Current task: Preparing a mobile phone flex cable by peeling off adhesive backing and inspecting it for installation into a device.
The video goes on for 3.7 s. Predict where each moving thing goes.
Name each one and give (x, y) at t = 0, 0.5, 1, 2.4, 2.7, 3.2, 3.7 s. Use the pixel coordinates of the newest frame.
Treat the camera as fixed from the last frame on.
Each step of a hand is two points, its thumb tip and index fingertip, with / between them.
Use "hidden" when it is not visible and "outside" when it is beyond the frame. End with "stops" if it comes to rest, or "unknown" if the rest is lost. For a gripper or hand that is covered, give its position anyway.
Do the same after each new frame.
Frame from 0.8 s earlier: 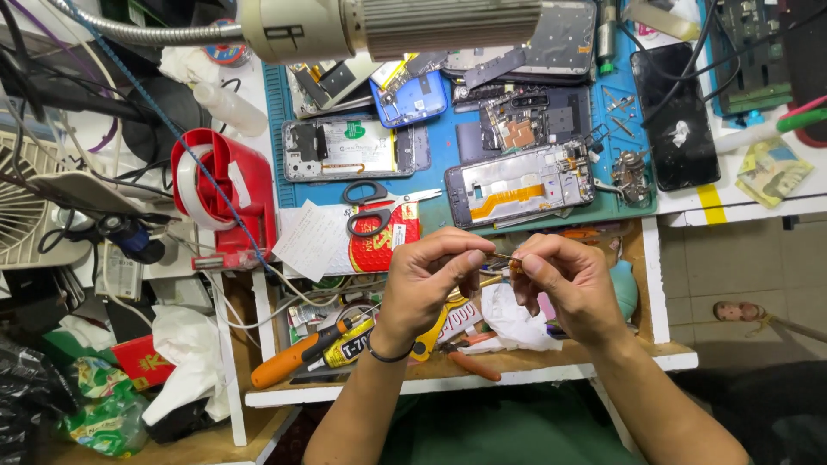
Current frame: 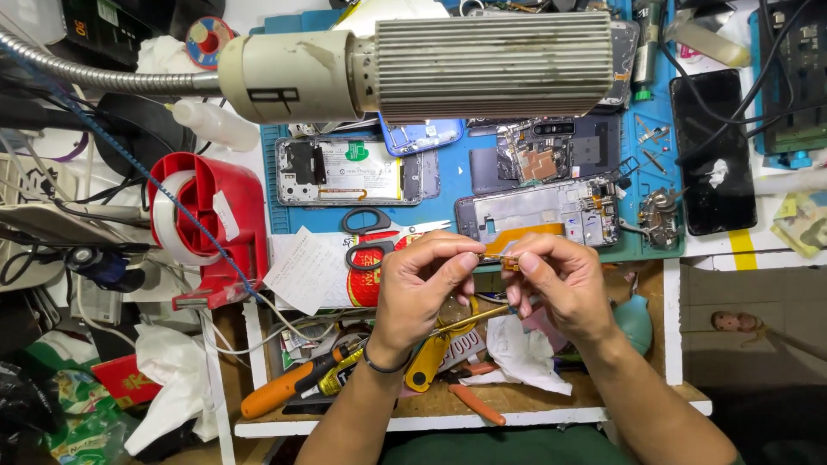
small phone flex cable: (500, 261) (503, 261) (504, 263) (513, 283) (512, 278) stops
left hand: (474, 257)/(482, 247) (475, 261)/(483, 251) (476, 264)/(483, 256) (485, 290)/(500, 293) (485, 283)/(499, 285) (486, 279)/(491, 274) (487, 278)/(491, 275)
right hand: (523, 257)/(509, 264) (527, 260)/(510, 268) (527, 263)/(509, 271) (535, 269)/(521, 282) stops

